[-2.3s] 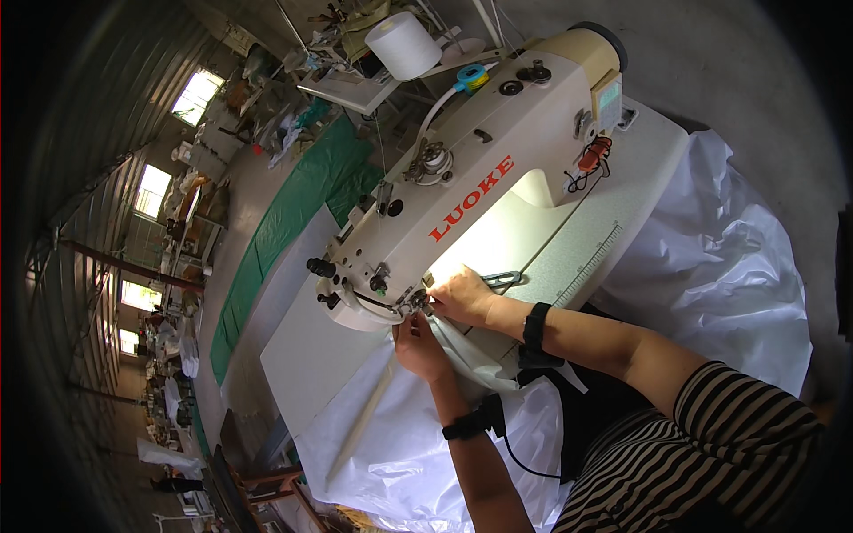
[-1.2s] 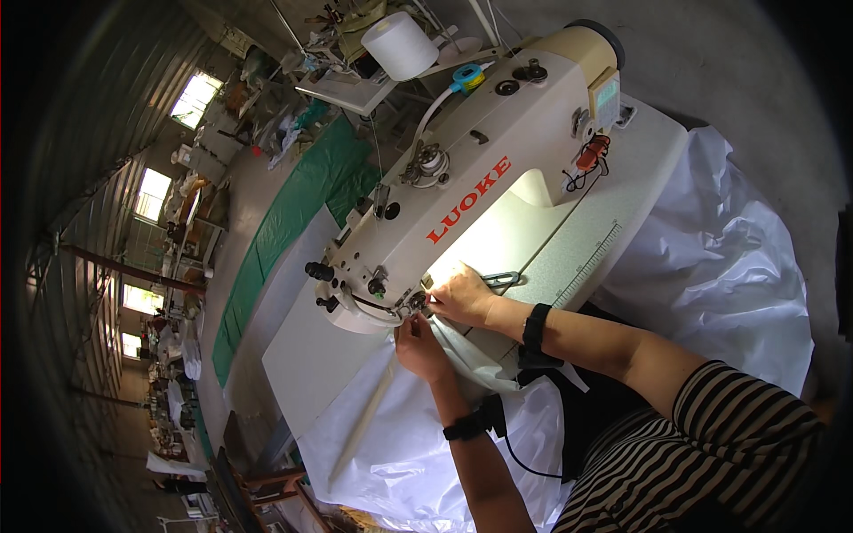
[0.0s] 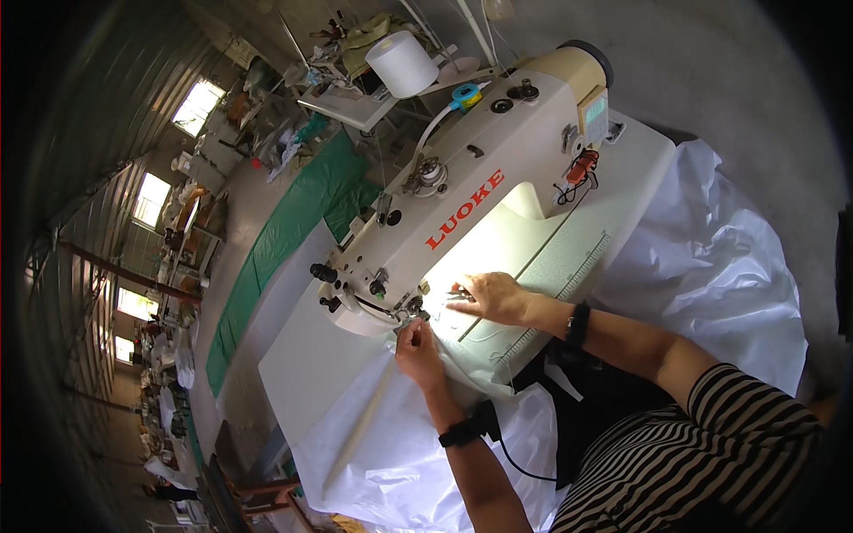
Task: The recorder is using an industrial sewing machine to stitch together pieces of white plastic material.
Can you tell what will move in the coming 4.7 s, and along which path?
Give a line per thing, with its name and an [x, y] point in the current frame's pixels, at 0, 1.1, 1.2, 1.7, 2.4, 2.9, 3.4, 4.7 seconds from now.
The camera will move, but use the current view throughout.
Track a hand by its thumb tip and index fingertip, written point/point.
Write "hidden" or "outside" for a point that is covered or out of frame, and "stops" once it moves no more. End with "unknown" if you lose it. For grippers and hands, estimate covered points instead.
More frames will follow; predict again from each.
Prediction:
left hand: [423, 321]/[422, 326] [424, 322]/[422, 323] [422, 322]/[420, 323] [413, 328]/[410, 329] [413, 327]/[410, 330] [415, 324]/[413, 333] [411, 325]/[410, 337] [409, 337]/[405, 335]
right hand: [452, 301]/[459, 291] [457, 298]/[455, 289] [458, 296]/[456, 285] [459, 292]/[453, 274] stops

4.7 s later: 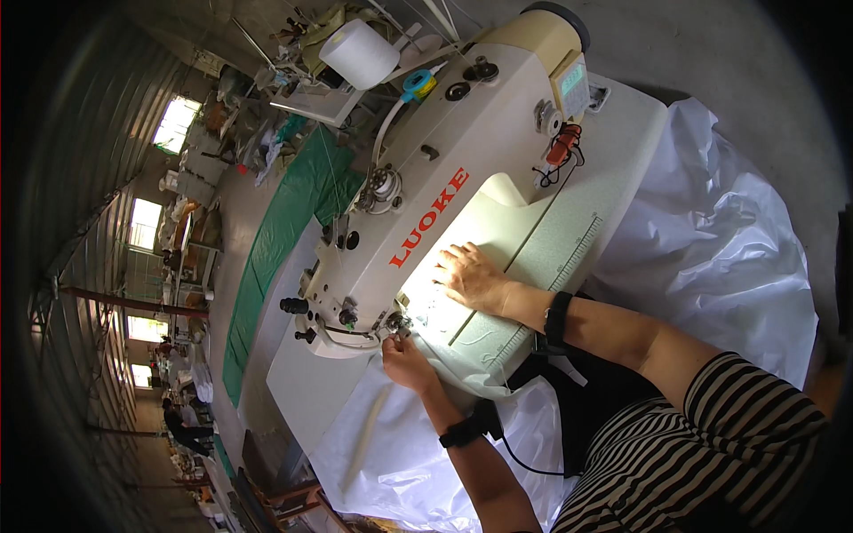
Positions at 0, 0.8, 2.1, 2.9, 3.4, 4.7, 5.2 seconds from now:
metal thread snips: hidden hidden hidden hidden [462, 270] [464, 355] [459, 338]
left hand: [403, 338]/[399, 337] [399, 328]/[403, 342] [401, 328]/[405, 342] [401, 327]/[407, 343] [415, 357]/[414, 356] [430, 396]/[430, 396] [395, 403]/[394, 402]
right hand: [443, 291]/[434, 275] [444, 292]/[435, 276] [443, 292]/[435, 277] [444, 293]/[435, 278] [430, 354]/[428, 338] [458, 380]/[457, 357] [459, 352]/[461, 336]

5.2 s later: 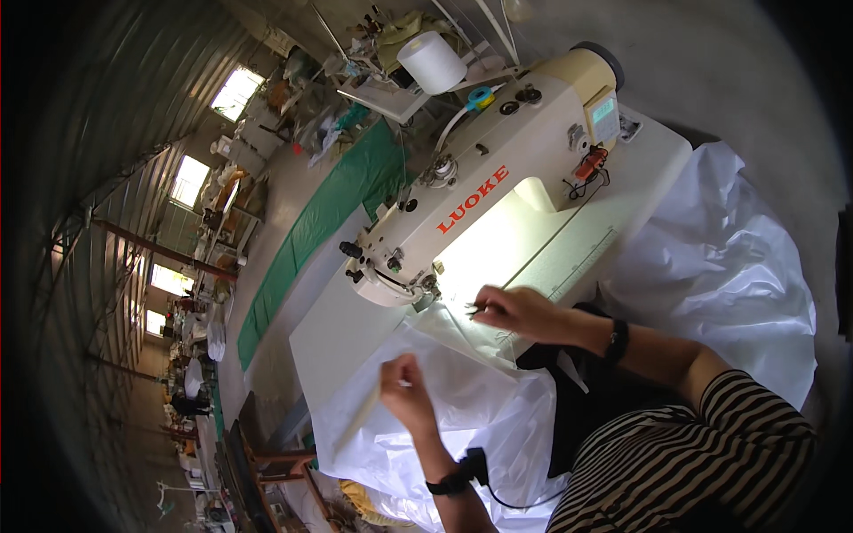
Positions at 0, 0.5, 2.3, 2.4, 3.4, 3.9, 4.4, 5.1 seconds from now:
white plastic sheet: [413, 433] [413, 433] [413, 433] [413, 433] [413, 433] [413, 433] [423, 417] [427, 432]
metal thread snips: [480, 309] [512, 264] hidden hidden [527, 257] stops
left hand: [412, 360]/[411, 357] [439, 315]/[434, 314] [425, 310]/[425, 316] [425, 310]/[425, 317] [430, 309]/[426, 314] [441, 304]/[437, 307] [492, 340]/[472, 319] [473, 348]/[462, 329]
right hand: [478, 320]/[482, 310] [508, 273]/[513, 259] [510, 274]/[510, 264] [509, 276]/[510, 265] [450, 298]/[452, 298] [450, 296]/[456, 293] [481, 244]/[486, 246] [516, 418]/[515, 425]

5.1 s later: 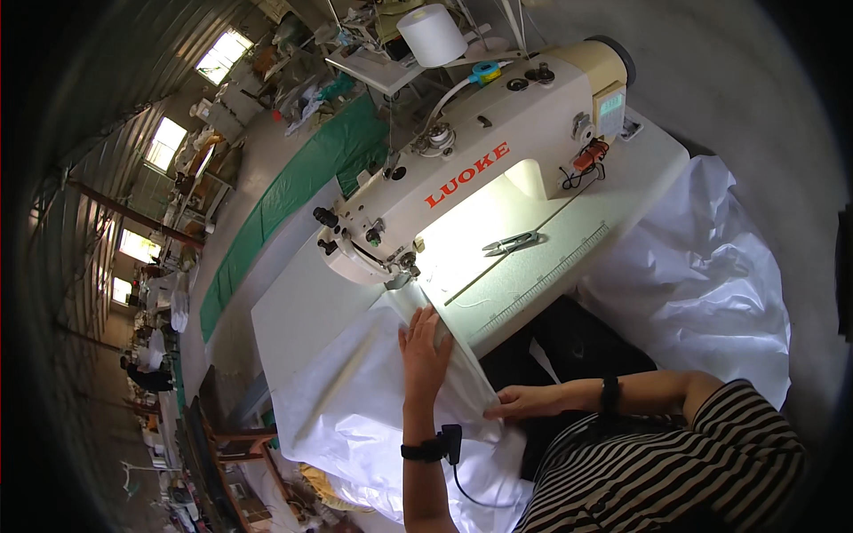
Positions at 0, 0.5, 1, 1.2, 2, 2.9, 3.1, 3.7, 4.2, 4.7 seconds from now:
white plastic sheet: [393, 420] [396, 418] [388, 411] [384, 409] [380, 399] [382, 405] [391, 407] [399, 402] [382, 402] [383, 402]
left hand: [447, 335]/[436, 313] [460, 347]/[453, 329] [435, 336]/[437, 318] [429, 335]/[433, 314] [432, 330]/[434, 313] [422, 331]/[429, 311] [423, 362]/[423, 341] [519, 419]/[510, 412] [513, 425]/[511, 429] [401, 313]/[396, 299]
right hand: [489, 411]/[486, 417] [484, 361]/[471, 332] [473, 362]/[458, 335] [465, 359]/[450, 330] [423, 256]/[436, 258] [480, 365]/[464, 334] [494, 388]/[483, 356] [531, 440]/[524, 425] [490, 378]/[486, 357] [488, 377]/[469, 350]

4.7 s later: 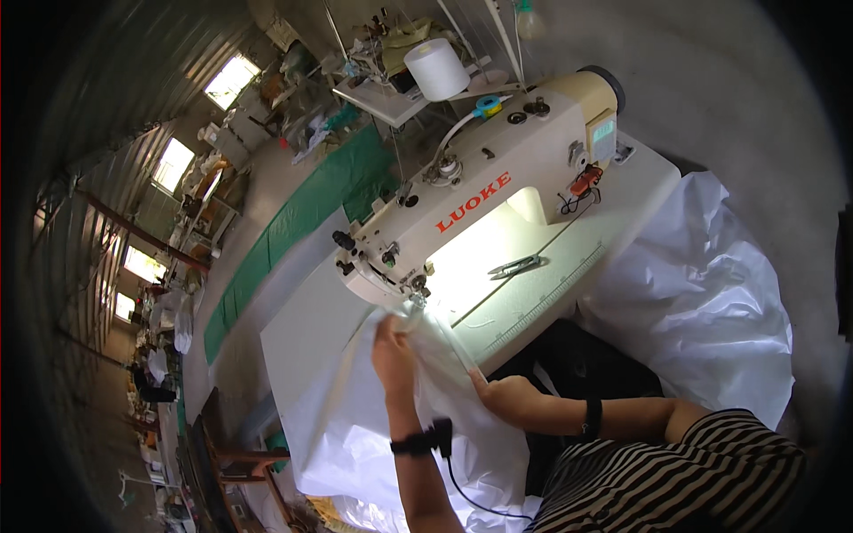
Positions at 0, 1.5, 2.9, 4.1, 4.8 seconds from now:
white plastic sheet: [393, 420] [384, 369] [394, 420] [369, 377] [395, 415]
left hand: [411, 335]/[406, 322] [372, 360]/[359, 350] [516, 467]/[519, 463] [481, 398]/[471, 382] [485, 442]/[477, 424]
right hand: [494, 394]/[476, 369] [455, 362]/[446, 341] [481, 466]/[473, 468] [442, 346]/[457, 340] [511, 435]/[501, 426]

